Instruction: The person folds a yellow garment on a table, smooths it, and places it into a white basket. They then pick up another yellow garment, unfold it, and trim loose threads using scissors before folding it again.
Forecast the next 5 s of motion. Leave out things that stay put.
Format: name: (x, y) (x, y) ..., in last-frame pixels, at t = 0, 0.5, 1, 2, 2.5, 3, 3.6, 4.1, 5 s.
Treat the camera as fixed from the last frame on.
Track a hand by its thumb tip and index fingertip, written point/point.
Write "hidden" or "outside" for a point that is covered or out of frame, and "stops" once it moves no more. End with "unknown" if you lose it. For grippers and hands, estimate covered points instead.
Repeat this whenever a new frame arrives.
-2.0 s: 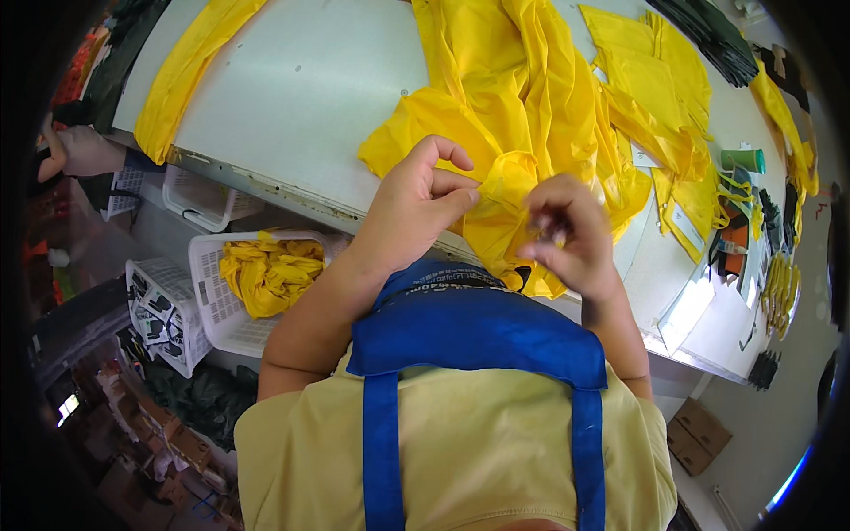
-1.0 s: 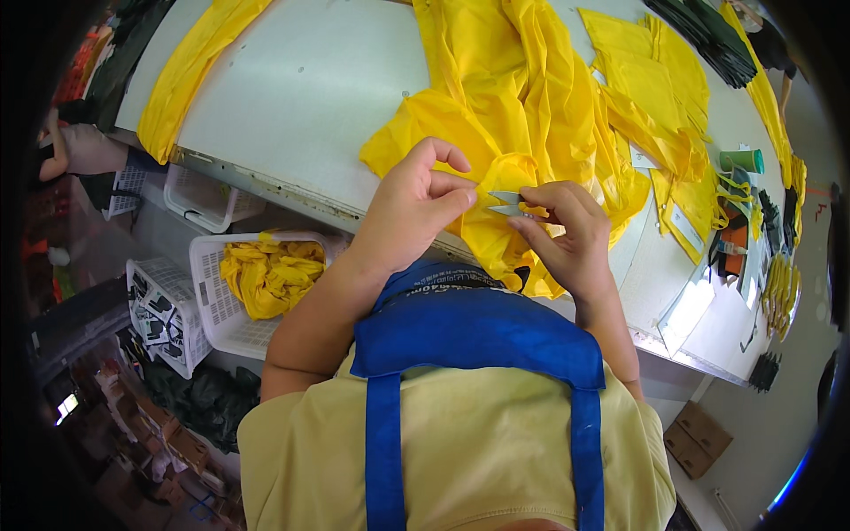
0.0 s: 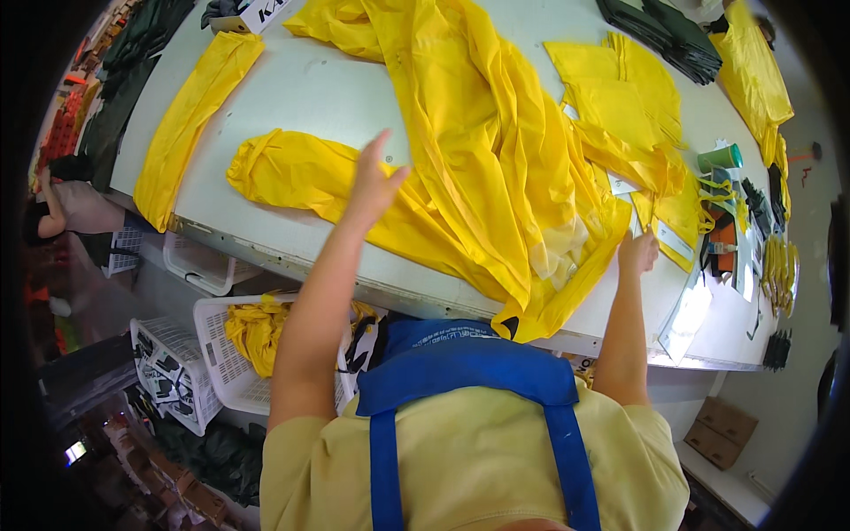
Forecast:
yellow zippered jacket: (471, 166) (466, 148) (393, 161) (400, 198) (392, 196) (397, 187) (356, 216) (289, 206) (304, 197)
small metal thread snips: (589, 251) (630, 253) stops
left hand: (398, 171)/(380, 136) (403, 135)/(391, 124) (210, 201)/(173, 194) (379, 199)/(375, 194) (431, 106)/(434, 98) (292, 119)/(306, 110) (290, 211)/(286, 188) (304, 225)/(296, 204) (299, 269)/(279, 264)
right hand: (626, 229)/(644, 228) (472, 273)/(457, 257) (554, 141)/(559, 139) (572, 187)/(572, 182) (528, 253)/(517, 239) (497, 264)/(461, 248) (557, 301)/(554, 291) (305, 187)/(304, 189) (299, 239)/(302, 233)

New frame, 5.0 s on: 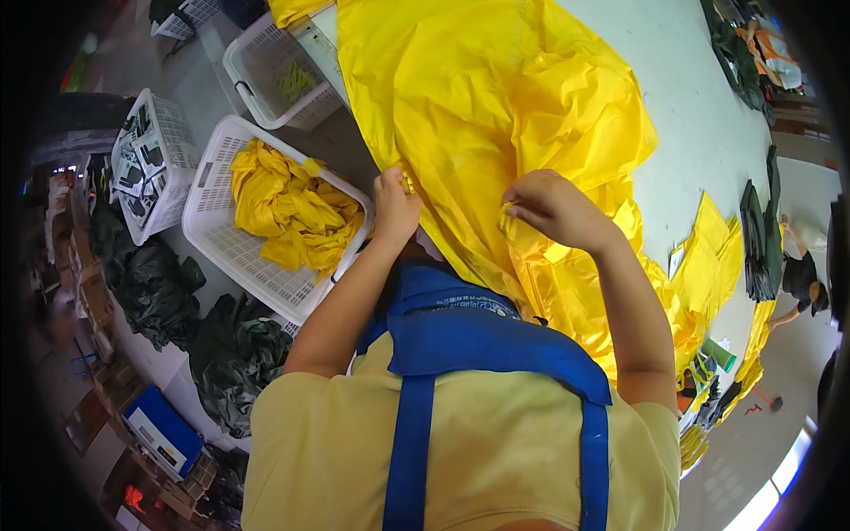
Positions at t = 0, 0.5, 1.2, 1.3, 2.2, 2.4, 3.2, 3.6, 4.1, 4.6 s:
yellow zippered jacket: (511, 153) (501, 163) (526, 184) (532, 178) (540, 135) (544, 145) (573, 212) (627, 232) (645, 235) (592, 249)
left hand: (415, 189)/(399, 168) (417, 188)/(408, 185) (477, 161)/(476, 155) (483, 164)/(484, 159) (538, 197)/(533, 187) (573, 237)/(567, 223) (549, 82)/(566, 62) (613, 131)/(628, 88) (701, 106)/(697, 82) outside
right hand: (514, 207)/(517, 202) (489, 212)/(491, 206) (513, 182)/(518, 183) (513, 184)/(518, 184) (562, 193)/(575, 198) (598, 185)/(611, 195) (628, 321)/(623, 320) (661, 268)/(662, 250) (641, 236)/(627, 247) (601, 384)/(591, 389)

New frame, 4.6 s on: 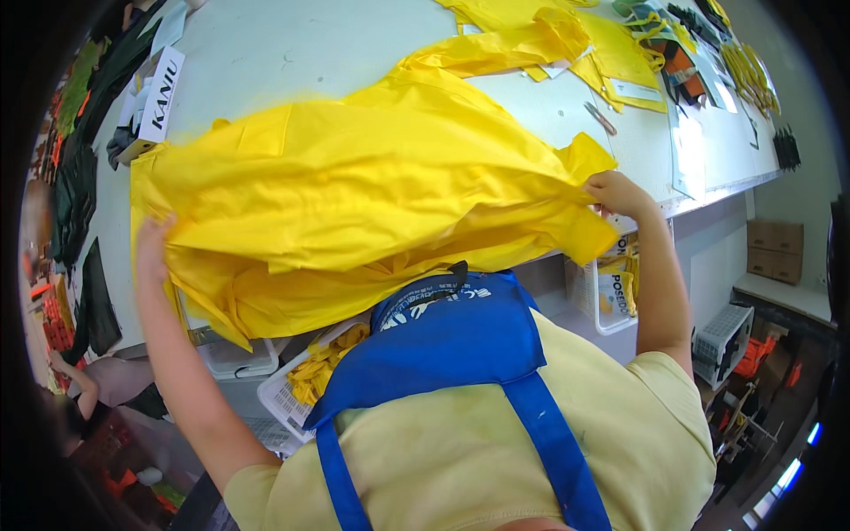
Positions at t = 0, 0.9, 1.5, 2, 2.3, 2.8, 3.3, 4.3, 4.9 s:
yellow zippered jacket: (372, 192) (397, 193) (399, 198) (383, 198) (378, 198) (377, 202) (378, 205) (348, 220) (325, 228)
left hand: (170, 215)/(165, 205) (451, 217)/(442, 216) (357, 233)/(351, 223) (333, 231)/(329, 230) (337, 229)/(331, 230) (336, 224)/(327, 226) (333, 228)/(325, 231) (295, 309)/(296, 306) (216, 240)/(222, 236)
right hand: (586, 185)/(591, 196) (541, 200)/(544, 195) (588, 166)/(591, 160) (421, 204)/(421, 200) (428, 203)/(429, 199) (428, 202)/(430, 198) (428, 207)/(425, 194) (434, 193)/(436, 185) (351, 232)/(342, 224)

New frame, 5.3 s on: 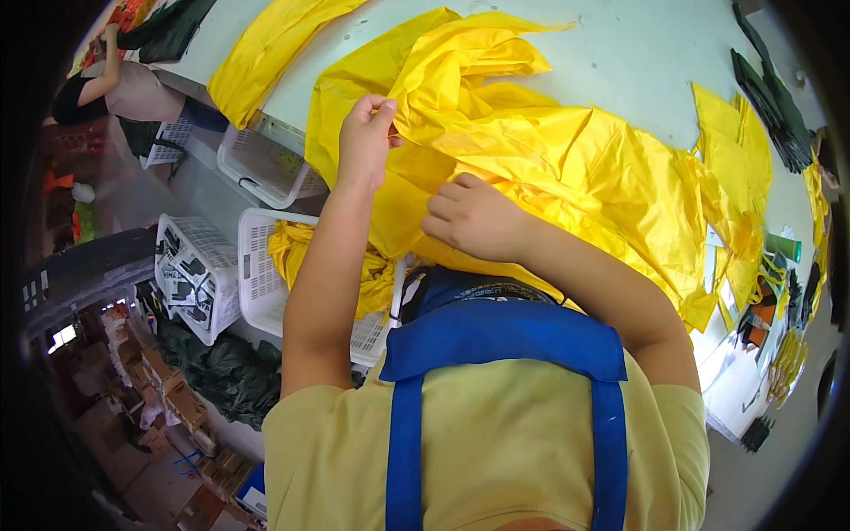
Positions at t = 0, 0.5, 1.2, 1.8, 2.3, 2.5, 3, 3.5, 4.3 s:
yellow zippered jacket: (518, 166) (538, 178) (552, 177) (609, 231) (625, 235) (638, 244) (658, 258) (684, 266) (685, 264)
small metal thread snips: (701, 290) (701, 290) (701, 290) (701, 290) (701, 290) (697, 291) (702, 321) (684, 321) (685, 318)
left hand: (394, 102)/(396, 105) (456, 140)/(455, 108) (491, 210)/(480, 180) (412, 48)/(403, 5) (657, 313)/(673, 303) (665, 300)/(674, 295) (679, 290)/(670, 286) (697, 291)/(691, 295) (695, 290)/(690, 294)
right hand: (443, 233)/(443, 228) (499, 200)/(495, 183) (503, 209)/(508, 196) (657, 351)/(672, 362) (670, 331)/(664, 326) (696, 302)/(702, 300) (695, 328)/(694, 321) (678, 330)/(693, 317) (681, 328)/(694, 315)

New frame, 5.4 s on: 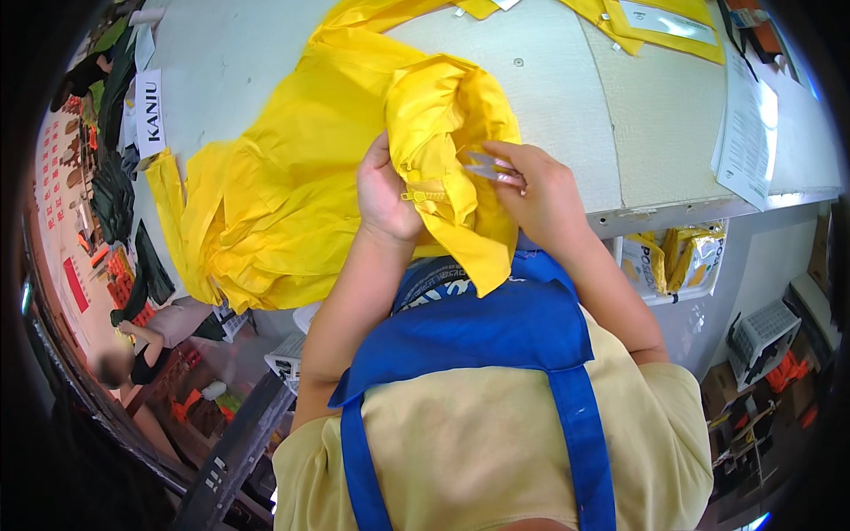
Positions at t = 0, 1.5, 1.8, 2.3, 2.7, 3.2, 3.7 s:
yellow zippered jacket: (345, 166) (352, 173) (340, 186) (327, 195) (318, 213) stops
small metal thread snips: (494, 169) (529, 156) (465, 173) (478, 170) (478, 229) (450, 231) (492, 189)
left hand: (390, 131)/(425, 108) (330, 127)/(365, 104) (290, 150)/(281, 137) (403, 236)/(424, 200) (386, 227)/(389, 218) (384, 230)/(388, 221) (381, 231)/(383, 222)
right hand: (498, 181)/(494, 148) (505, 178)/(505, 184) (455, 200)/(440, 195) (485, 162)/(457, 161) (482, 234)/(489, 207) (460, 237)/(462, 206) (490, 201)/(486, 179)

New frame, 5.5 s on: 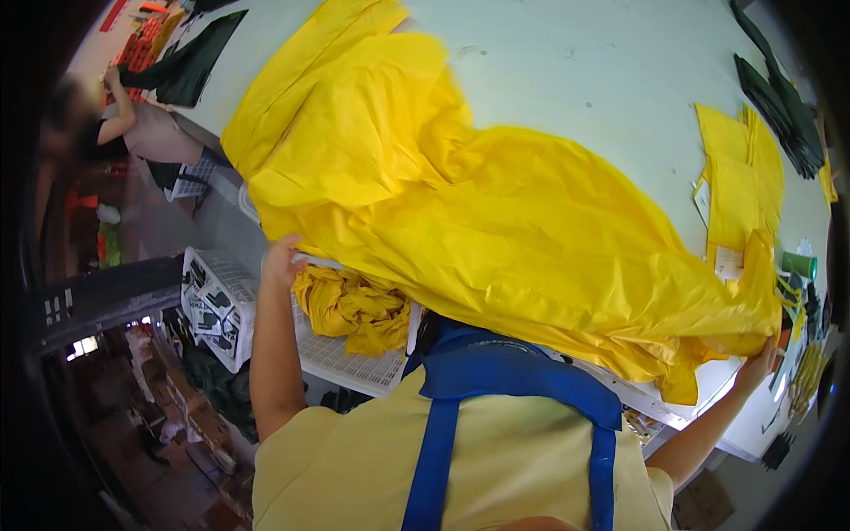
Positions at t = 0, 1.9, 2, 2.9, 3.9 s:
yellow zippered jacket: (491, 226) hidden hidden (600, 208) (628, 225)

